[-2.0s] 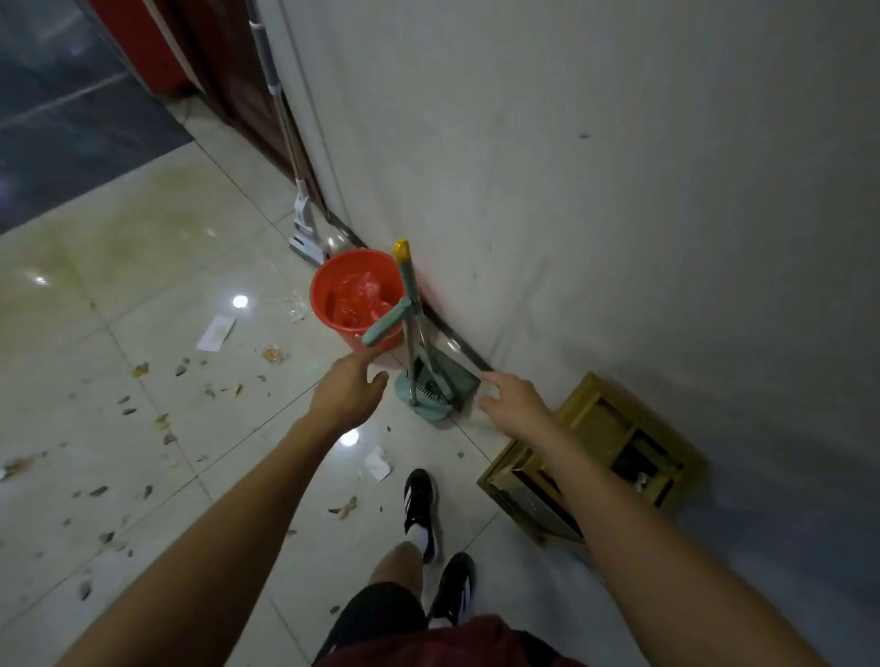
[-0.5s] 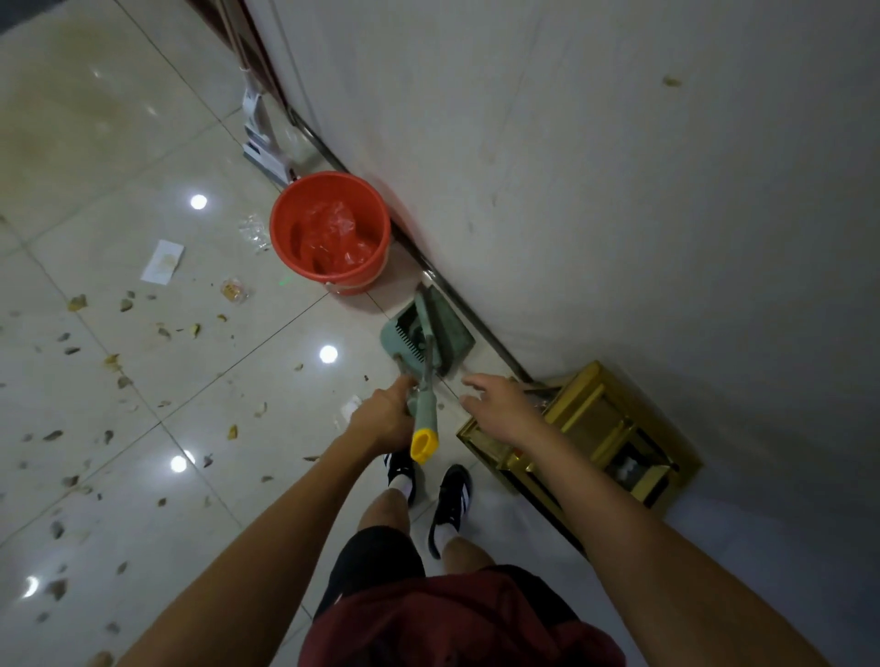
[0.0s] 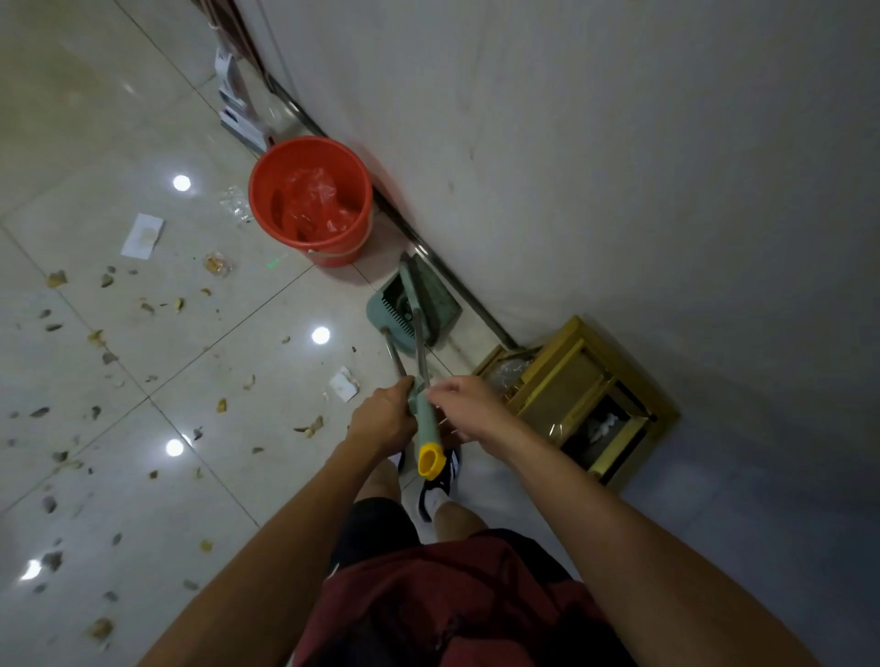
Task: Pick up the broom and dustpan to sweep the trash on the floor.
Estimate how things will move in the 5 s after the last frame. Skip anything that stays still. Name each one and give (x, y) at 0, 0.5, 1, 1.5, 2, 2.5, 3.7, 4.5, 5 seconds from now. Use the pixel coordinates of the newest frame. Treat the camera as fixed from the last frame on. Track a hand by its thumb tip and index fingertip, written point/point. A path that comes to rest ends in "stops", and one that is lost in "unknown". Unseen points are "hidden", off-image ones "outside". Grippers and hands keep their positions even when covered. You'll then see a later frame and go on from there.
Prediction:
green long-handled dustpan: (407, 311) (410, 324) (406, 319) (392, 310) (375, 339) (327, 384) (252, 483) (235, 527) (79, 647)
green broom with yellow-tipped handle: (421, 355) (432, 378) (434, 374) (445, 356) (454, 345) (438, 341) (388, 431) (351, 489) (166, 599)
left hand: (425, 409)/(415, 382) (437, 434)/(429, 397) (440, 432)/(436, 403) (416, 431)/(419, 398) (359, 442)/(365, 403) (301, 484)/(309, 440) (223, 552)/(229, 538) (193, 601)/(201, 585) outside
right hand: (428, 391)/(424, 401) (432, 447)/(432, 438) (448, 453)/(441, 439) (457, 442)/(451, 419) (489, 417)/(489, 390) (466, 402)/(465, 383) (411, 499)/(417, 477) (352, 561)/(370, 536) (203, 658)/(198, 643)

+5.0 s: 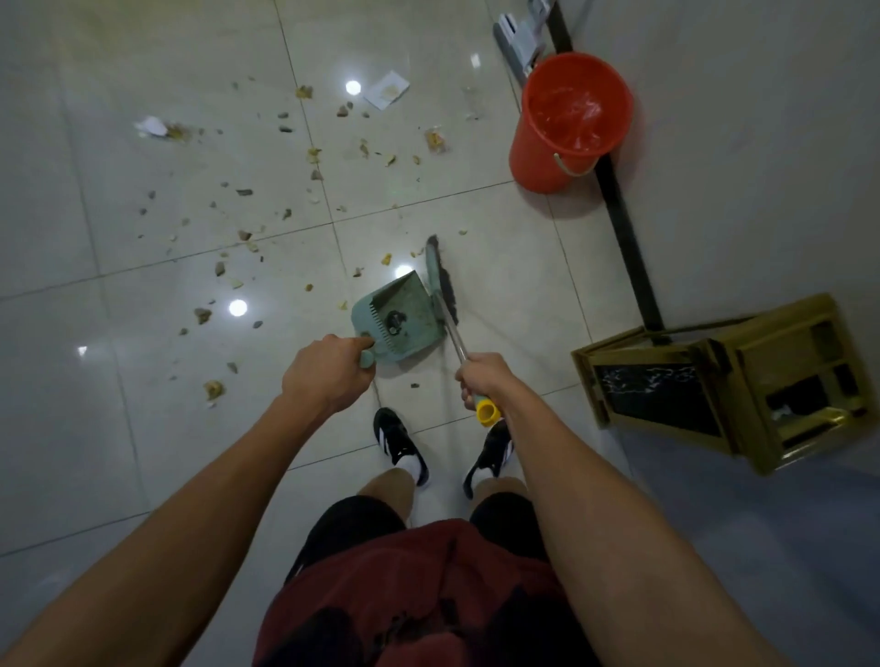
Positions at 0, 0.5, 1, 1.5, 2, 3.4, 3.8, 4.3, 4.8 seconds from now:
green long-handled dustpan: (396, 320) (389, 376) (475, 536) (477, 619) (369, 586) (402, 620) (429, 661) (358, 581) (404, 618)
green broom with yellow-tipped handle: (452, 327) (477, 382) (556, 573) outside (431, 624) outside outside (426, 569) (470, 636)
left hand: (371, 357)/(371, 346) (365, 406)/(366, 389) (435, 554)/(434, 536) (437, 624)/(438, 603) (318, 592)/(331, 572) (355, 630)/(360, 610) (377, 659)/(381, 645) (313, 598)/(318, 578) (360, 631)/(368, 606)
right hand: (466, 386)/(457, 375) (491, 456)/(494, 422) (548, 655)/(555, 613) outside outside outside outside (400, 658)/(423, 612) outside/(461, 666)

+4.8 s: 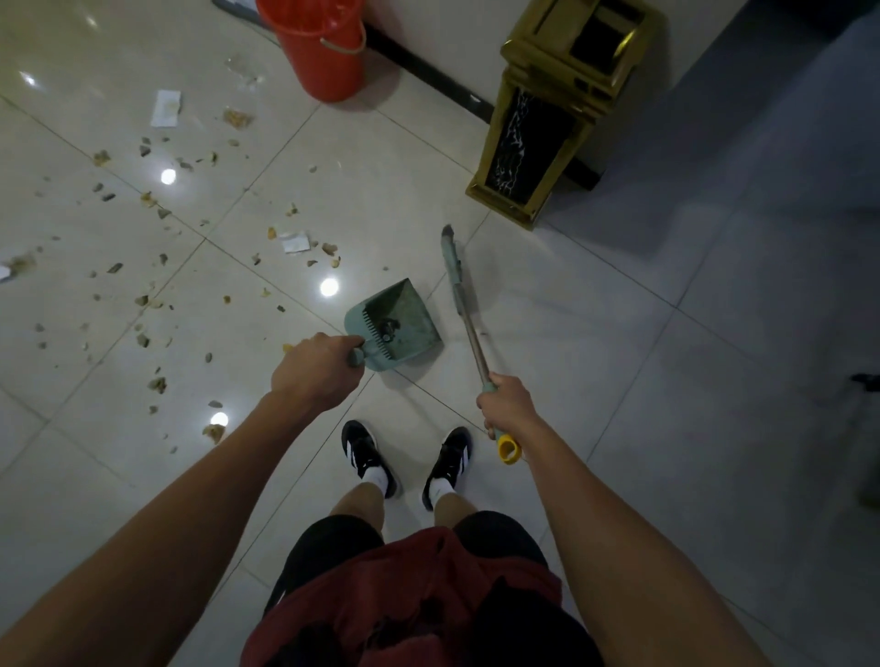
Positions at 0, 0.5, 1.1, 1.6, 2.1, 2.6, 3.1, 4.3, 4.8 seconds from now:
green long-handled dustpan: (390, 327) (436, 344) (398, 351) (435, 339) (440, 326) (440, 330) (368, 342) (129, 331) (156, 266)
green broom with yellow-tipped handle: (473, 340) (513, 379) (458, 345) (512, 378) (510, 364) (488, 354) (487, 365) (292, 294) (321, 244)
left hand: (362, 351)/(363, 344) (402, 365)/(406, 356) (372, 371)/(372, 367) (409, 360)/(410, 357) (415, 341)/(415, 339) (414, 333)/(413, 333) (342, 361)/(343, 357) (110, 373)/(120, 369) (130, 310)/(142, 303)
right hand: (483, 401)/(489, 373) (515, 435)/(513, 422) (480, 416)/(482, 383) (512, 441)/(519, 422) (507, 433)/(521, 408) (506, 434)/(510, 402) (492, 435)/(506, 405) (313, 346)/(324, 327) (323, 287)/(338, 289)

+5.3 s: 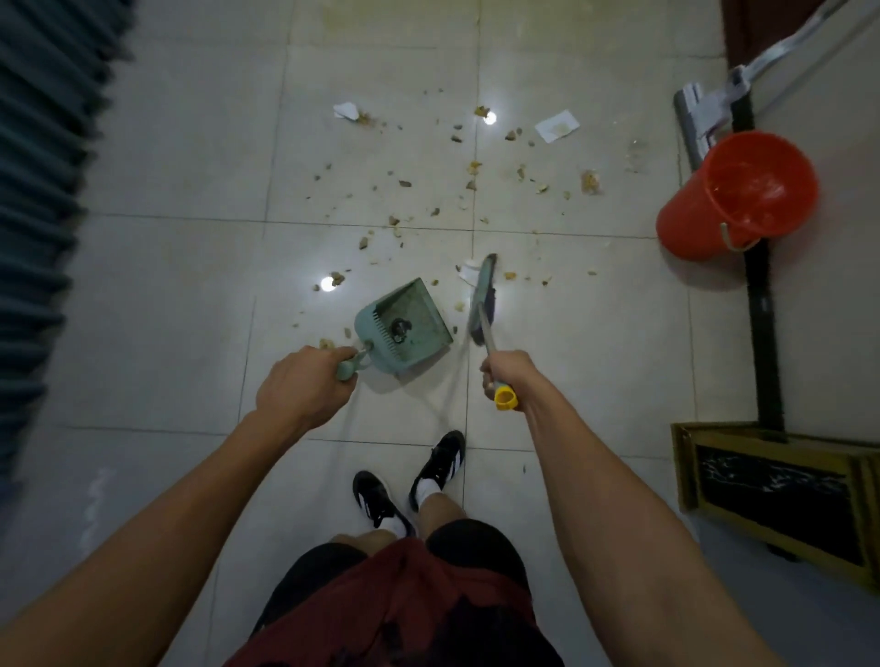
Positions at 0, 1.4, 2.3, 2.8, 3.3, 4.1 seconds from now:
green long-handled dustpan: (400, 330) (119, 599) (282, 571) (352, 485) (443, 406) (449, 451)
green broom with yellow-tipped handle: (487, 330) (188, 487) (305, 431) (382, 362) (436, 305) (474, 347)
small folded white paper scrap: (469, 274) (427, 248) stops
brown peel scraps and crumbs: (413, 227) (413, 227) (413, 227) (393, 299) (432, 258) (443, 262)
left hand: (352, 366)/(356, 350) (116, 656)/(125, 642) (299, 624)/(301, 616) (374, 531)/(373, 525) (455, 449)/(454, 448) (471, 485)/(467, 479)
right hand: (491, 376)/(485, 372) (238, 484)/(241, 483) (356, 400)/(355, 396) (438, 332)/(431, 332) (502, 280)/(489, 279) (522, 300)/(511, 303)

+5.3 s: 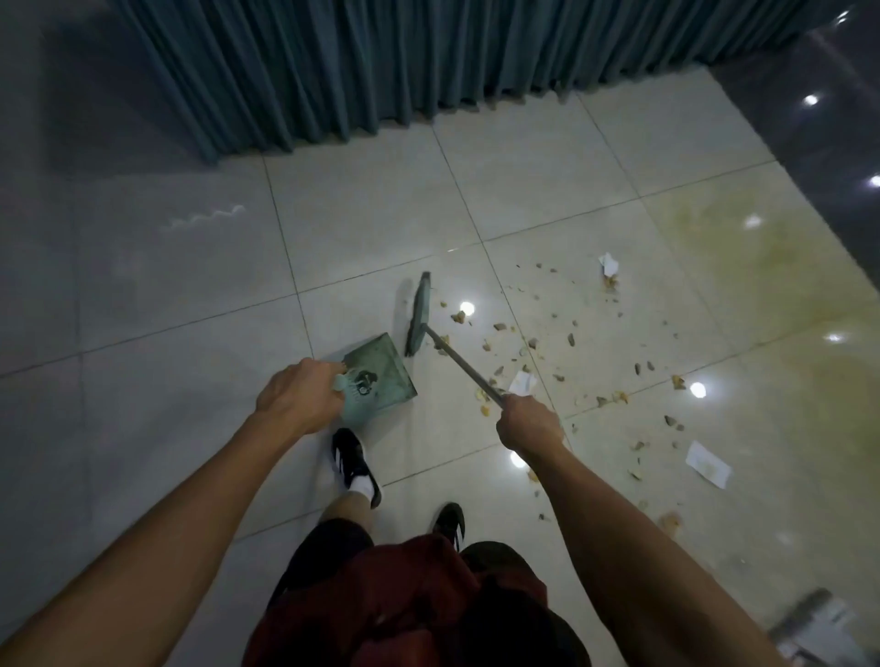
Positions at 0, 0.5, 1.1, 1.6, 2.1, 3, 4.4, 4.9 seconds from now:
green long-handled dustpan: (369, 380) (281, 278) (321, 240) (424, 236) (450, 207) (385, 161) (520, 107) (521, 80)
green broom with yellow-tipped handle: (462, 363) (369, 280) (419, 273) (503, 303) (527, 285) (461, 251) (551, 196) (548, 189)
brown peel scraps and crumbs: (492, 369) (440, 293) (463, 267) (508, 292) (513, 278) (452, 239) (545, 209) (521, 191)
left hand: (335, 393)/(342, 389) (251, 297)/(254, 303) (294, 251)/(298, 254) (394, 227)/(400, 231) (422, 197)/(426, 198) (373, 145)/(375, 150) (510, 87)/(509, 89) (511, 61)/(511, 65)
right hand: (511, 414)/(509, 408) (401, 317)/(407, 318) (452, 312)/(455, 313) (534, 352)/(532, 354) (543, 330)/(546, 333) (453, 288)/(462, 298) (540, 225)/(543, 234) (523, 210)/(527, 222)

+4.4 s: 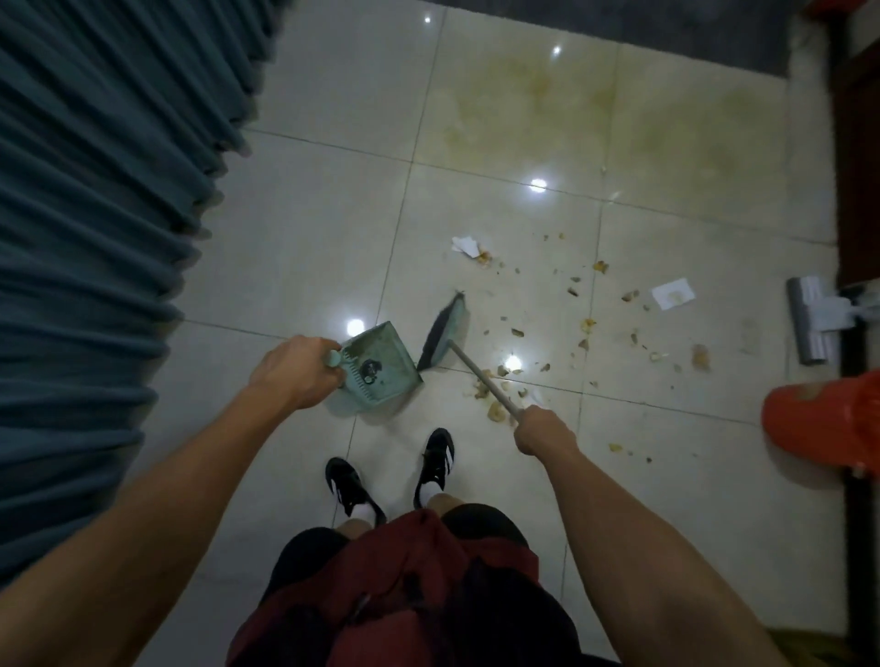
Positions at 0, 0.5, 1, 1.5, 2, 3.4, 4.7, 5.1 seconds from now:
green long-handled dustpan: (374, 369) (350, 359) (296, 333) (362, 352) (398, 296) (454, 206) (514, 132) (520, 110)
green broom with yellow-tipped handle: (481, 377) (486, 391) (425, 390) (503, 388) (493, 304) (532, 294) (569, 190) (570, 172)
crumpled white tissue: (466, 246) (466, 246) (466, 246) (466, 246) hidden (539, 249) hidden hidden
brown peel scraps and crumbs: (495, 396) (466, 418) (451, 396) (488, 404) (497, 395) stops
left hand: (342, 369)/(337, 365) (314, 357)/(314, 353) (271, 343)/(281, 336) (333, 341)/(335, 340) (357, 297)/(361, 297) (413, 213)/(422, 202) (475, 123)/(482, 122) (488, 100)/(490, 101)
right hand: (526, 429)/(526, 420) (515, 456)/(520, 448) (468, 456)/(467, 444) (533, 463)/(532, 451) (526, 373)/(522, 362) (545, 352)/(548, 352) (569, 236)/(581, 240) (568, 219)/(564, 226)

